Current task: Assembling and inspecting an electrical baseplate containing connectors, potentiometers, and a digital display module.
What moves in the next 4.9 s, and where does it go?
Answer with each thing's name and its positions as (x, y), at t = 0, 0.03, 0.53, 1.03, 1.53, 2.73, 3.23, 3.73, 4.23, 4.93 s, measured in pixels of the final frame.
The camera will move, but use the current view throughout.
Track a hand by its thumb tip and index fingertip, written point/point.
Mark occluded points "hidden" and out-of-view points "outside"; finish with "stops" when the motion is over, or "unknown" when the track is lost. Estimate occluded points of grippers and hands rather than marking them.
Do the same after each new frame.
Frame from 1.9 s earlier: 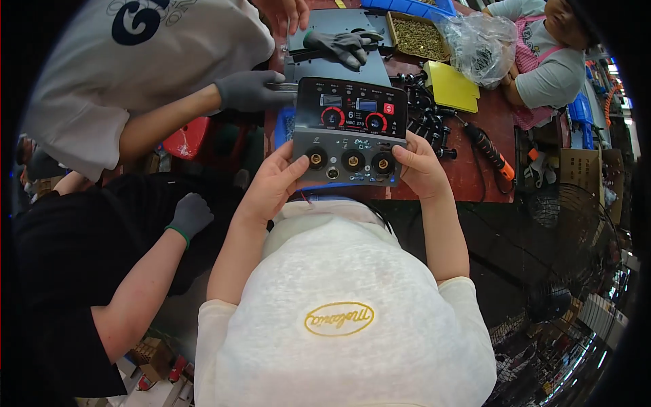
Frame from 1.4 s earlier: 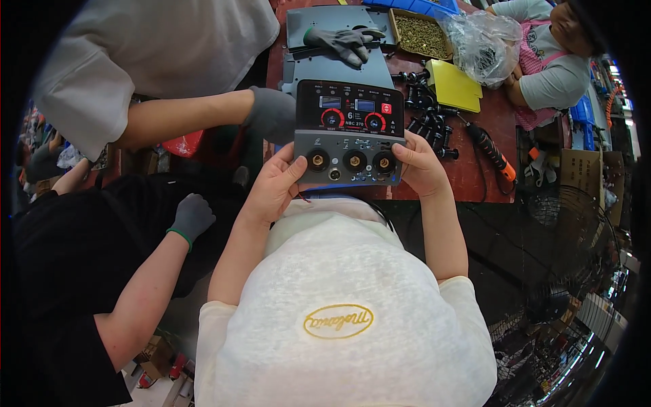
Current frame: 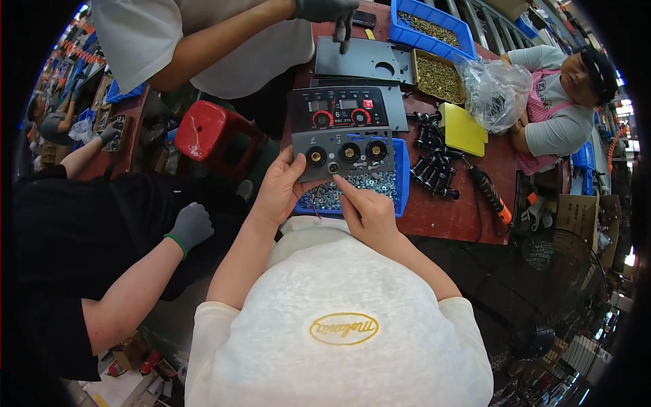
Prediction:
gray and black control panel with connectors: (340, 132) (340, 132) (338, 131) (341, 135) (355, 144) (324, 167) (341, 183) (356, 198) (359, 207) (358, 207)
silver open-end wrench: hidden hidden hidden hidden hidden hidden (405, 137) (383, 195) (385, 190) (387, 184)
left hand: (302, 152)/(313, 144) (301, 151)/(313, 144) (298, 150)/(312, 143) (298, 155)/(312, 147) (314, 174)/(324, 179) (262, 186)/(270, 178) (283, 193)/(291, 182) (306, 199)/(315, 192) (313, 201)/(323, 200) (314, 202)/(322, 203)
right hand: (345, 198)/(337, 176) (345, 198)/(337, 176) (347, 200)/(341, 184) (368, 174)/(357, 164) (375, 159)/(372, 154) (344, 165)/(340, 152) (385, 153)/(383, 126) (369, 208)/(334, 183) (372, 201)/(334, 185) (375, 195)/(337, 183)

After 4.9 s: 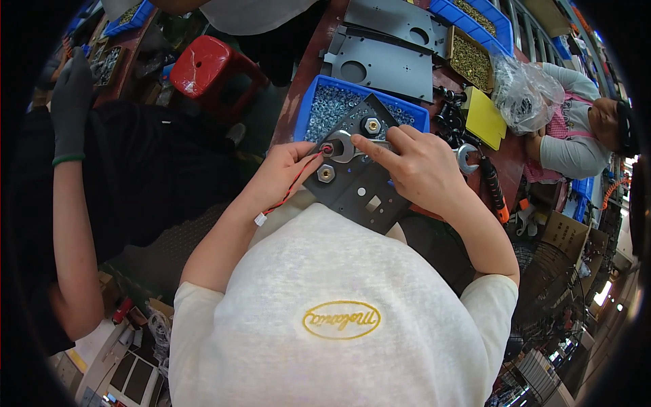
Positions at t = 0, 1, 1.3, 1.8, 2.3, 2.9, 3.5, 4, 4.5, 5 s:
gray and black control panel with connectors: (362, 169) (350, 159) (354, 137) outside stops
silver open-end wrench: (397, 152) (426, 142) (438, 115) (466, 55) outside hidden hidden hidden hidden hidden
left hand: (322, 155)/(330, 157) (312, 131)/(323, 131) (294, 90)/(310, 89) (257, 104)/(267, 99) (266, 107)/(262, 100) (275, 112)/(269, 111) (275, 115)/(267, 113) (287, 110)/(277, 110) (287, 114)/(285, 115) (279, 116)/(277, 116)
right hand: (395, 161)/(358, 137) (398, 157)/(371, 124) (409, 131)/(407, 92) (417, 43)/(422, 16) (448, 85)/(453, 66) (436, 176)/(447, 168) (434, 180)/(445, 172) (442, 180)/(449, 172) (440, 168)/(448, 160) (437, 181)/(447, 172)

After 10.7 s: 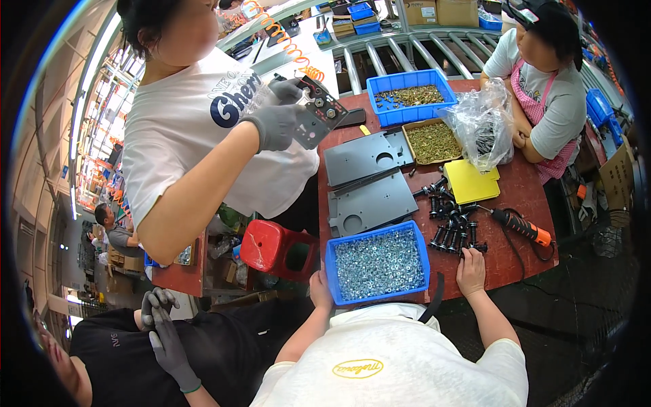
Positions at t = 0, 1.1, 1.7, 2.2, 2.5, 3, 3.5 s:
gray and black control panel with connectors: (317, 113) (317, 113) (317, 113) (317, 113) (316, 217) (319, 287) (256, 293)
left hand: (322, 272)/(321, 271) (323, 272)/(321, 271) (323, 273)/(321, 271) (322, 272)/(322, 271) (325, 290)/(322, 285) (329, 274)/(345, 266) (347, 289)/(358, 271)
right hand: (464, 260)/(466, 249) (464, 260)/(466, 249) (465, 261)/(466, 249) (392, 218)/(400, 203) (392, 206)/(386, 197) (415, 228)/(401, 223) (366, 236)/(360, 222)

